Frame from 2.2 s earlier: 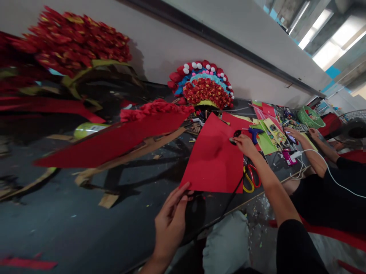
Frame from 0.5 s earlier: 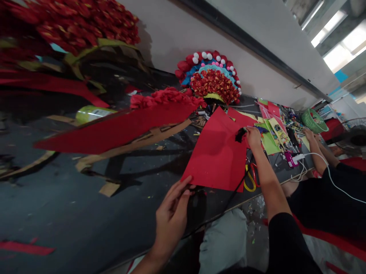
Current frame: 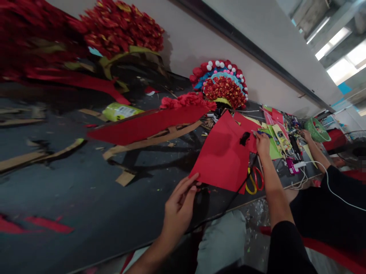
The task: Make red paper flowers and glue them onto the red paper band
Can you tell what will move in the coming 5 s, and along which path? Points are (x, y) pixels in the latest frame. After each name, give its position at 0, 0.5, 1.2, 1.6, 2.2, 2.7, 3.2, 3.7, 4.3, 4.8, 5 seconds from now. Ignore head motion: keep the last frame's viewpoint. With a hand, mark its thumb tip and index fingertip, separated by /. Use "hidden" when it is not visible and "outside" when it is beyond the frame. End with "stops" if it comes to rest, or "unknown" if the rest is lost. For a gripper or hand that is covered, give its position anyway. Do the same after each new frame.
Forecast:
red paper sheet with black blotch: (224, 155) (224, 155) (223, 155) (223, 154) (223, 153) (223, 155) (224, 155) (224, 155) (224, 158) (186, 189) (169, 198)
left hand: (195, 185)/(198, 176) (194, 185)/(197, 176) (195, 185)/(198, 177) (195, 186)/(198, 176) (194, 186)/(198, 176) (195, 185)/(199, 177) (195, 185)/(199, 176) (195, 186)/(199, 176) (191, 185)/(196, 177) (127, 235)/(123, 222) (105, 253)/(92, 236)
right hand: (258, 137)/(254, 132) (251, 139)/(246, 136) (250, 137)/(246, 133) (250, 136)/(245, 133) (249, 138)/(244, 135) (259, 141)/(255, 137) (260, 137)/(259, 135) (259, 137)/(255, 135) (261, 164)/(257, 161) (230, 230)/(224, 222) (223, 232)/(218, 217)

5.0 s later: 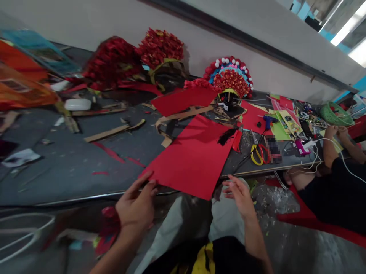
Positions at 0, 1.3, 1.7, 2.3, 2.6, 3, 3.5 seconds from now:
red paper sheet with black blotch: (192, 158) (189, 188) (190, 192) (188, 195) (199, 174) (213, 160) (217, 156)
left hand: (159, 179)/(151, 172) (170, 212)/(165, 211) unknown
right hand: (230, 183)/(228, 177) (214, 193)/(213, 183) (217, 203)/(214, 186) (207, 232)/(206, 193) (218, 200)/(215, 178) (231, 175)/(226, 167) (238, 164)/(243, 150)

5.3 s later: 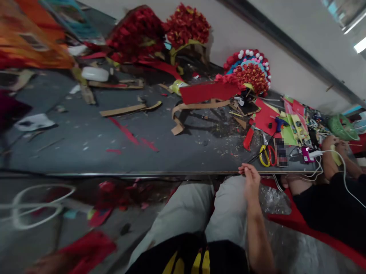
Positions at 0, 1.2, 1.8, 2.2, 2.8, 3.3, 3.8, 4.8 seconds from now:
red utility knife: (248, 138) (250, 135) (244, 127) (245, 126) (239, 117) (239, 120) (238, 118) (235, 116)
right hand: (246, 167)/(242, 165) (272, 189)/(266, 189) (245, 134)/(244, 130) (240, 135)/(239, 132) (231, 136)/(232, 130) (227, 136)/(228, 130) (227, 137)/(229, 130) (229, 136)/(232, 129)

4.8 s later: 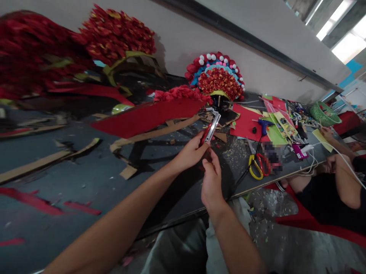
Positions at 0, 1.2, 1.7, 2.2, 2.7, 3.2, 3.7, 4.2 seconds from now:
red paper sheet with thin squiggle: (248, 123) (248, 123) (248, 124) (249, 123) (250, 122) (250, 122) (257, 98) (229, 78)
red utility knife: (210, 131) (206, 150) stops
left hand: (211, 142)/(214, 134) (235, 131)/(232, 130) (234, 129)/(230, 128) unknown
right hand: (205, 160)/(208, 149) (262, 133)/(265, 129) (263, 133)/(265, 129) (263, 133)/(265, 129) (262, 133)/(265, 129) (264, 132)/(266, 127) (263, 131)/(265, 127) (264, 158)/(247, 157)

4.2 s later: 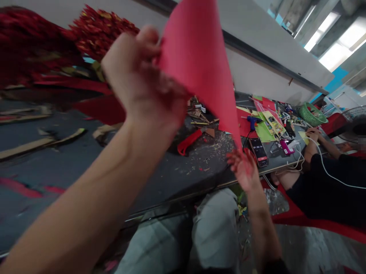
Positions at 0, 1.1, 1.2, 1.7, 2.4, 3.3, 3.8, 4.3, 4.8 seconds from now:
red paper sheet with thin squiggle: (201, 65) (174, 180) (171, 177) (189, 154) (184, 167) (184, 172) (175, 178) (181, 170) (184, 170)
left hand: (152, 48)/(183, 46) (146, 163)/(144, 163) (153, 161)/(150, 161) (176, 141)/(179, 141) (180, 153)/(186, 153) (176, 155)/(186, 154) (178, 158)/(187, 157) (181, 152)/(184, 159) (182, 154)/(181, 160)
right hand: (247, 149)/(232, 149) (218, 183)/(220, 171) (210, 183)/(213, 170) (199, 168)/(213, 155) (199, 170)/(211, 157) (204, 174)/(220, 158) (200, 172)/(216, 159) (198, 171)/(213, 158) (197, 172)/(213, 158)

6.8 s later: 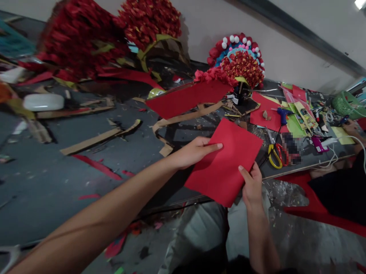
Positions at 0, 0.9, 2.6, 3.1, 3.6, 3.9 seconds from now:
red paper sheet with thin squiggle: (225, 162) (239, 152) (237, 162) (235, 135) (233, 148) (233, 150)
left hand: (228, 147)/(221, 155) (219, 142)/(189, 110) (211, 186)/(234, 174) (215, 132)/(212, 130) (228, 142)/(222, 142) (226, 142)/(222, 147)
right hand: (240, 166)/(244, 158) (264, 168)/(274, 178) (265, 184)/(261, 191) (274, 171)/(274, 158) (254, 158)/(252, 154) (252, 156)/(251, 154)

